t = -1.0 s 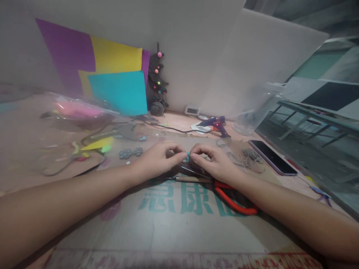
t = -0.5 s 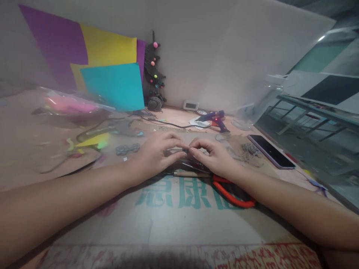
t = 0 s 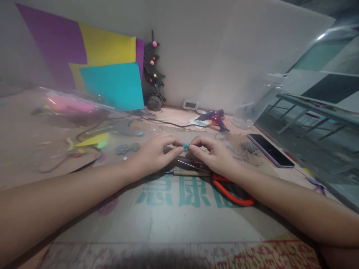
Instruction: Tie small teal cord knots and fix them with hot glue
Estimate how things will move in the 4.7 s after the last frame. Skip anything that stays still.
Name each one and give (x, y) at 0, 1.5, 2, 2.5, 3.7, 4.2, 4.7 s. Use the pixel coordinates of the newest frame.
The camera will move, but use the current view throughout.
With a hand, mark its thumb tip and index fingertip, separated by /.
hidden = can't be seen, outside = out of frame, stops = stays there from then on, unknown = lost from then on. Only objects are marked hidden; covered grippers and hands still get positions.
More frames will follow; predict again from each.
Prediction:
small teal knot: (186, 147) (177, 135) (174, 133) (174, 130) (181, 143) (182, 145) (183, 146)
red and yellow handled scissors: (213, 175) (213, 175) (215, 167) (214, 128) (181, 128) stops
left hand: (183, 149)/(182, 150) (176, 135)/(173, 142) (174, 133)/(171, 140) (172, 131)/(171, 138) (178, 142)/(176, 148) stops

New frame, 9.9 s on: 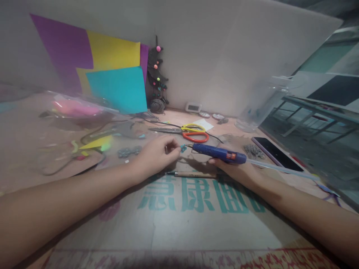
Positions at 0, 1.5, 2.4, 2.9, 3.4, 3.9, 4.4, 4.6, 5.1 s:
small teal knot: (183, 149) (182, 148) (183, 148) (184, 148) (178, 138) (179, 140) (182, 146) (182, 146) (180, 155)
blue hot glue gun: (218, 153) (218, 154) (241, 116) (220, 120) stops
thin grey-brown cord: hidden hidden (198, 163) (198, 163) (198, 163) (182, 161) (189, 149) stops
left hand: (179, 150)/(178, 154) (178, 149)/(177, 153) (179, 149)/(177, 153) (178, 149)/(177, 154) (176, 139)/(173, 144) (177, 140)/(174, 145) (177, 146)/(177, 151) (178, 147)/(178, 151) (177, 152)/(176, 159)
right hand: (208, 158)/(217, 162) (209, 160)/(215, 162) (234, 121)/(230, 125) (219, 123)/(221, 126) (233, 122)/(234, 124) (187, 161)/(184, 163) (195, 149)/(187, 144) (197, 148)/(192, 151) (191, 151)/(193, 154)

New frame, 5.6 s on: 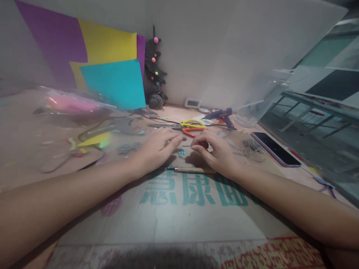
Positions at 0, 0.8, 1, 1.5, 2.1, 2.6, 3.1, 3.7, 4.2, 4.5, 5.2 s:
left hand: (183, 138)/(185, 143) (186, 142)/(188, 148) (186, 140)/(190, 149) (188, 149)/(187, 158) (187, 152)/(183, 157) (187, 153)/(180, 155) (183, 152)/(183, 147) (181, 153)/(181, 150) (181, 152)/(179, 153) (183, 155)/(179, 154) (182, 148)/(177, 156)

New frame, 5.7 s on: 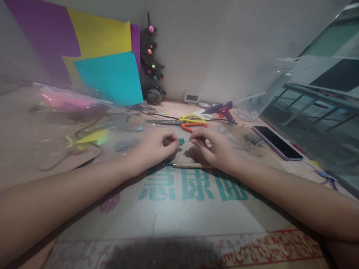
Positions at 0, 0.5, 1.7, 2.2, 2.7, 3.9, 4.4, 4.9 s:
small teal knot: (182, 141) (185, 147) (186, 148) (185, 144) (185, 141) (185, 139) stops
left hand: (179, 143)/(177, 149) (181, 149)/(178, 153) (184, 147)/(181, 155) (182, 142)/(179, 149) (182, 139)/(178, 146) (182, 137)/(179, 145) stops
right hand: (193, 141)/(191, 143) (193, 142)/(190, 146) (189, 144)/(188, 146) (190, 143)/(188, 138) (187, 142)/(184, 134) (189, 135)/(187, 136) (181, 149)/(183, 150) (184, 143)/(184, 143)

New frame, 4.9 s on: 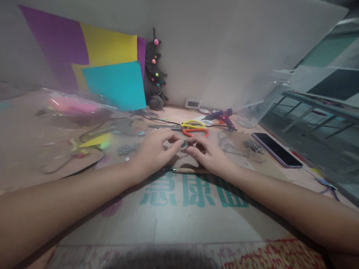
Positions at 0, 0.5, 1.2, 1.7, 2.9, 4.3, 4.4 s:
left hand: (182, 141)/(179, 148) (183, 142)/(180, 148) (184, 143)/(181, 150) (184, 144)/(181, 151) (183, 144)/(179, 150) (180, 142)/(186, 143) (179, 141)/(186, 140)
right hand: (185, 149)/(185, 148) (188, 146)/(183, 137) (190, 143)/(183, 143) (187, 145)/(190, 148) (187, 145)/(189, 146) (191, 139)/(192, 142) (191, 139)/(192, 142)

